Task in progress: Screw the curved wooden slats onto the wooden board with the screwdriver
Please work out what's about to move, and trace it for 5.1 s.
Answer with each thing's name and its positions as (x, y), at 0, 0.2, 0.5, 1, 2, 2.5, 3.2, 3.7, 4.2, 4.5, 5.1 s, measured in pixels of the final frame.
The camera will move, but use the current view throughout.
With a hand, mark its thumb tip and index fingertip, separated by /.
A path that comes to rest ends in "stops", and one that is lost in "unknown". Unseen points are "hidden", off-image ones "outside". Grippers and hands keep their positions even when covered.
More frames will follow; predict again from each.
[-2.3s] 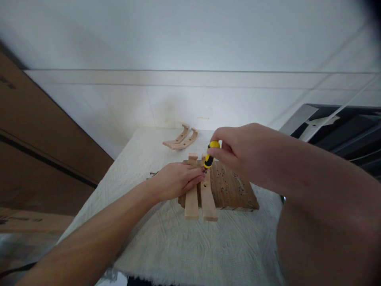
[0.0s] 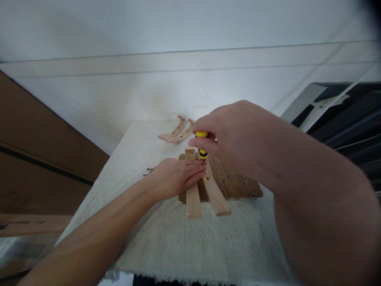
yellow and black screwdriver: hidden (200, 150) (203, 147) (208, 143) (210, 147) (201, 152) (215, 152) (208, 150) (209, 146) (212, 147) (209, 152)

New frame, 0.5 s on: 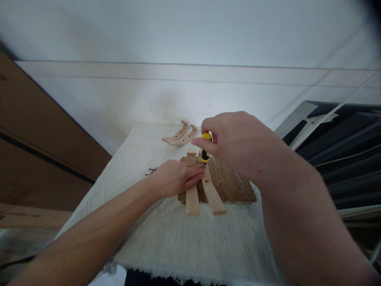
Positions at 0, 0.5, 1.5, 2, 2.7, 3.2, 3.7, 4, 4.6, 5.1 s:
yellow and black screwdriver: (205, 151) (210, 148) (211, 152) (203, 155) (216, 156) (209, 154) (210, 151) (213, 152) (210, 156) (210, 152)
right hand: (196, 136)/(202, 137) (210, 137)/(208, 142) (209, 141)/(207, 140) (200, 147)/(188, 143) (210, 146)/(215, 147) (205, 149)/(203, 147) (205, 145)/(206, 144) (207, 134)/(212, 138) (204, 139)/(203, 143) (212, 142)/(204, 140)

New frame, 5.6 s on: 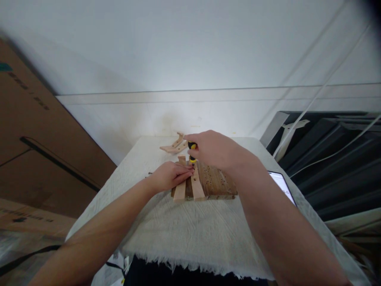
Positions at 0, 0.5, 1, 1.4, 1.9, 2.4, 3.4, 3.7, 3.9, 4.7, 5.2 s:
right hand: (192, 146)/(188, 144) (191, 148)/(190, 148) (187, 147)/(184, 145) (182, 144)/(186, 145) (183, 144)/(183, 142) (190, 150)/(188, 148) (193, 149)/(195, 149) (187, 143)/(189, 143) (187, 149)/(188, 147) (187, 147)/(187, 142) (189, 148)/(197, 148)

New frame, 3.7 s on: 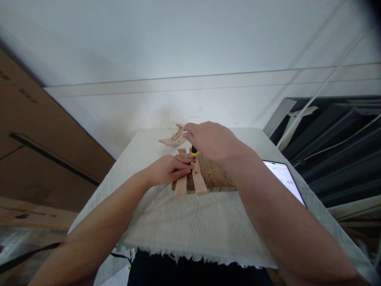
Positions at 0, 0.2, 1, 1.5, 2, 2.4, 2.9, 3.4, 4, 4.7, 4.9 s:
yellow and black screwdriver: (194, 150) (194, 146) (196, 148) (199, 146) (204, 124) (201, 121) (175, 128) (159, 127) (167, 134) (162, 126) (167, 137)
left hand: (189, 172)/(197, 172) (190, 172)/(197, 173) (189, 172)/(196, 173) (190, 171)/(196, 174) (189, 170)/(196, 170) (173, 146)/(178, 150) (142, 136)/(144, 137) (145, 143)/(145, 141) (167, 148)/(167, 147) (160, 141)/(162, 136) (163, 145)/(165, 140)
right hand: (186, 134)/(188, 135) (187, 140)/(188, 139) (187, 139)/(187, 134) (189, 140)/(198, 140) (213, 124)/(208, 121) (210, 119)/(199, 111) (177, 134)/(180, 132) (163, 139)/(166, 137) (171, 148)/(170, 143) (164, 139)/(165, 133) (169, 141)/(172, 139)

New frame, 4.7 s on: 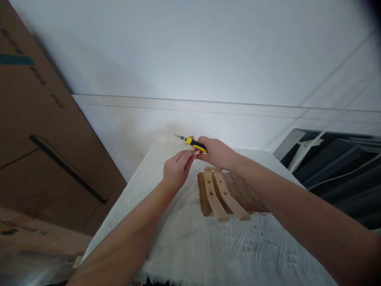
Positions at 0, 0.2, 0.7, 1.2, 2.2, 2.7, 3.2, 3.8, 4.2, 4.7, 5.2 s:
yellow and black screwdriver: (194, 144) (203, 156) (287, 194) (260, 210) (264, 204) (241, 201) (167, 182) (177, 180) (171, 184) (177, 182) (170, 183)
curved wooden slat: (198, 154) (205, 161) (242, 184) (236, 189) (241, 191) stops
dark metal screw: hidden hidden hidden hidden hidden hidden hidden hidden hidden (168, 176) (165, 166)
left hand: (195, 158)/(196, 153) (201, 163)/(203, 158) (202, 166)/(207, 161) (201, 164)/(203, 161) (199, 165)/(200, 164) (181, 154)/(186, 156) (164, 178)/(166, 180) (170, 187)/(173, 187) (169, 186)/(169, 188) (172, 178)/(172, 177) (168, 167)/(172, 165)
right hand: (196, 156)/(196, 151) (206, 159)/(208, 157) (266, 190)/(268, 188) (260, 208)/(257, 208) (264, 213)/(259, 203) (236, 210)/(240, 218) (163, 189)/(166, 193) (174, 186)/(175, 189) (169, 192)/(170, 193) (174, 189)/(174, 190) (171, 191)/(165, 177)

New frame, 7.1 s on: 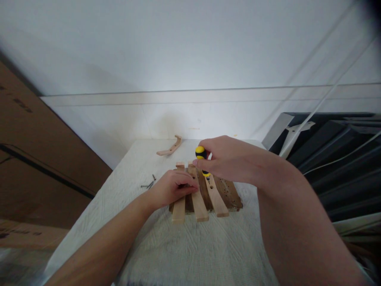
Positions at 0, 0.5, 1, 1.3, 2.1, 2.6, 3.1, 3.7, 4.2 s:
yellow and black screwdriver: (203, 163) (198, 165) (198, 170) (197, 169) (195, 174) (197, 173) (200, 172) stops
left hand: (198, 190)/(199, 192) (195, 190)/(198, 190) (189, 189)/(196, 187) (185, 189)/(192, 189) (199, 227)/(208, 210) (201, 218)/(203, 210) (187, 188)/(196, 188) (196, 191)/(197, 188) (197, 191)/(198, 191)
right hand: (193, 163)/(204, 166) (192, 166)/(198, 166) (192, 173)/(201, 172) (191, 172)/(200, 170) (187, 180)/(198, 177) (190, 176)/(200, 174) (192, 175)/(202, 174) (196, 174)/(202, 173) (199, 167)/(195, 165)

